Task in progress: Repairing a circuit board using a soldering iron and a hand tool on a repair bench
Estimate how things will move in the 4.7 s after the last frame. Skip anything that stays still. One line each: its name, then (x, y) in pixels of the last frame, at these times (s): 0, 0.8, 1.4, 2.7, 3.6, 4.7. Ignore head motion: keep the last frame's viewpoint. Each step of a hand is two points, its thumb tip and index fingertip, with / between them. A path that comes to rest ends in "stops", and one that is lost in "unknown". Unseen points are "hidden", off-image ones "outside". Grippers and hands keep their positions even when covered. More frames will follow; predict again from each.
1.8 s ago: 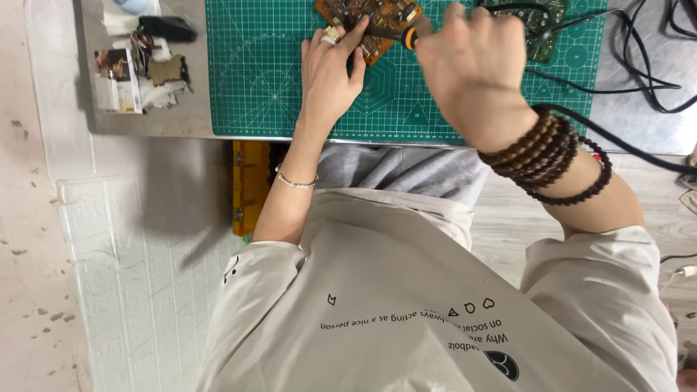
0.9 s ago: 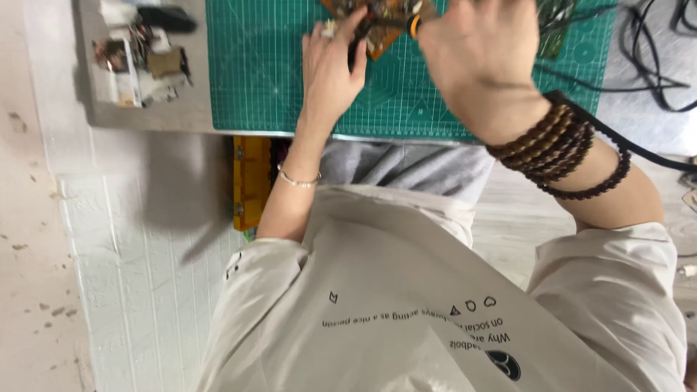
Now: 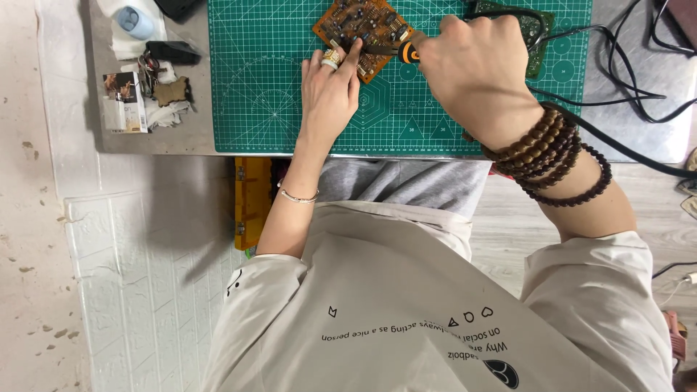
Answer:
orange and black soldering iron: (423, 53) (432, 67) (434, 70) (428, 67) (427, 70) (427, 91)
left hand: (355, 68)/(357, 39) (352, 70)/(358, 39) (349, 66)/(356, 36) (349, 66)/(357, 36) (354, 66)/(346, 59) (351, 63)/(347, 54)
right hand: (445, 42)/(423, 44) (430, 82)/(431, 47) (430, 83)/(433, 50) (424, 72)/(427, 41) (428, 84)/(428, 46) (424, 97)/(428, 75)

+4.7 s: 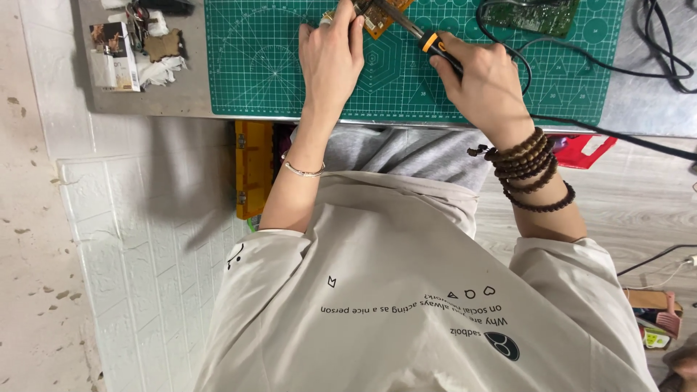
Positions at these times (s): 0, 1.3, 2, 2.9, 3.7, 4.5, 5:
orange and black soldering iron: (439, 51) outside stops
black tweezers: (359, 11) outside (384, 1) outside outside outside outside
orange circuit board: (377, 10) outside outside outside outside outside outside
left hand: (357, 18)/(353, 7) (375, 2)/outside (376, 9)/outside (378, 6)/outside (377, 1)/outside outside outside
right hand: (435, 58)/(441, 33) (402, 30)/(410, 3) (413, 34)/(411, 10) stops

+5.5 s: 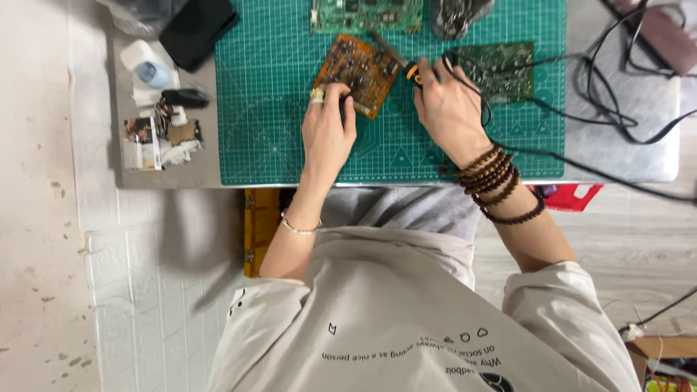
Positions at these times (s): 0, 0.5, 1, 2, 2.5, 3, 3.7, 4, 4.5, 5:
orange and black soldering iron: (417, 77) (400, 98) (393, 99) (434, 87) (424, 85) (432, 82) (438, 81) (437, 76) stops
black tweezers: (344, 98) (342, 98) (333, 112) hidden hidden hidden (353, 101) (353, 101) (341, 113) (336, 100)
left hand: (349, 101)/(347, 96) (372, 90)/(380, 76) (363, 98)/(373, 82) (356, 115)/(350, 96) (358, 116)/(349, 96) (357, 115)/(354, 109) (358, 113)/(356, 111) (358, 113)/(356, 113) (347, 115)/(345, 109) (337, 102)/(343, 91)
right hand: (416, 85)/(423, 56) (395, 111)/(406, 83) (420, 122)/(407, 83) (451, 70)/(437, 78) (435, 68)/(426, 79) (447, 64)/(432, 76) (453, 65)/(453, 74) (462, 63)/(448, 73) (457, 57)/(445, 70) (458, 59)/(455, 69)

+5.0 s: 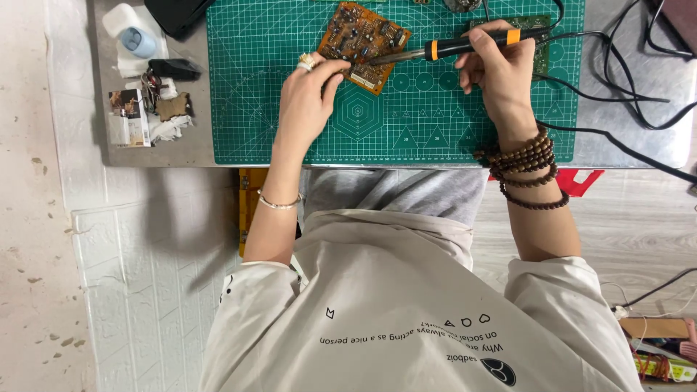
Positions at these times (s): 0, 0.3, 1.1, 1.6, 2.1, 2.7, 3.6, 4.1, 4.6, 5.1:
orange and black soldering iron: (450, 47) (447, 49) (450, 54) (452, 60) (452, 61) (451, 63) (449, 65) (446, 39) (445, 48) (448, 45)
black tweezers: (339, 73) (332, 70) (337, 75) (331, 86) (339, 85) (343, 75) (345, 70) (341, 72) (342, 82) (337, 84)
left hand: (340, 75)/(346, 64) (341, 71)/(348, 61) (344, 76)/(352, 67) (338, 89)/(344, 78) (343, 86)/(350, 76) (343, 84)/(354, 69) (347, 85)/(358, 69) (351, 67)/(358, 62) (351, 79)/(357, 68) (342, 85)/(345, 73)
right hand: (472, 30)/(468, 41) (478, 31)/(465, 42) (480, 39)/(471, 43) (480, 41)/(468, 54) (481, 44)/(469, 56) (480, 48)/(467, 58) (477, 50)/(466, 57) (477, 17)/(473, 25) (479, 27)/(468, 42) (480, 31)/(475, 44)

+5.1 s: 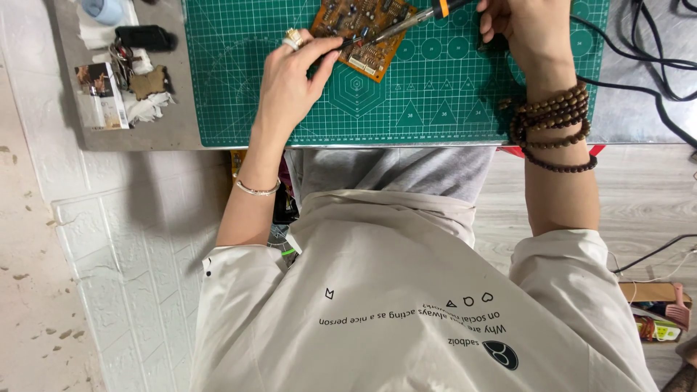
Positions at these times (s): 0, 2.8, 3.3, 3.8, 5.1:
orange and black soldering iron: (456, 2) hidden hidden hidden (444, 35)
black tweezers: (331, 51) (328, 61) (332, 57) (334, 54) (327, 68)
left hand: (337, 52)/(340, 39) (323, 66)/(326, 53) (327, 63)/(330, 47) (331, 64)/(331, 47) (326, 73)/(328, 55)

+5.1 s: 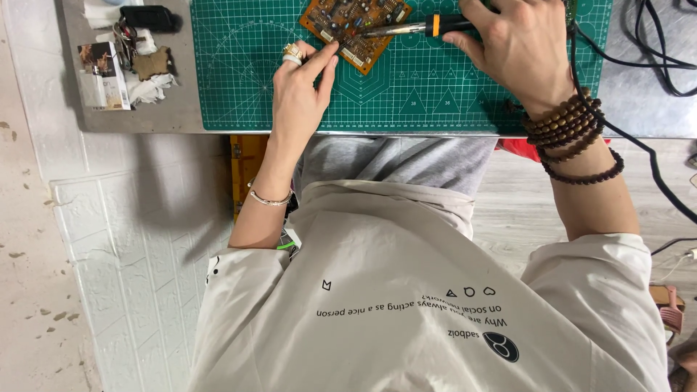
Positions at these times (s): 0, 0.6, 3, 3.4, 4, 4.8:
black tweezers: (334, 54) (336, 53) hidden hidden (335, 32) (332, 35)
left hand: (333, 59)/(335, 41) (332, 64)/(333, 44) (341, 54)/(341, 32) (352, 43)/(343, 31) (350, 36)/(338, 19) (328, 29)/(355, 2)

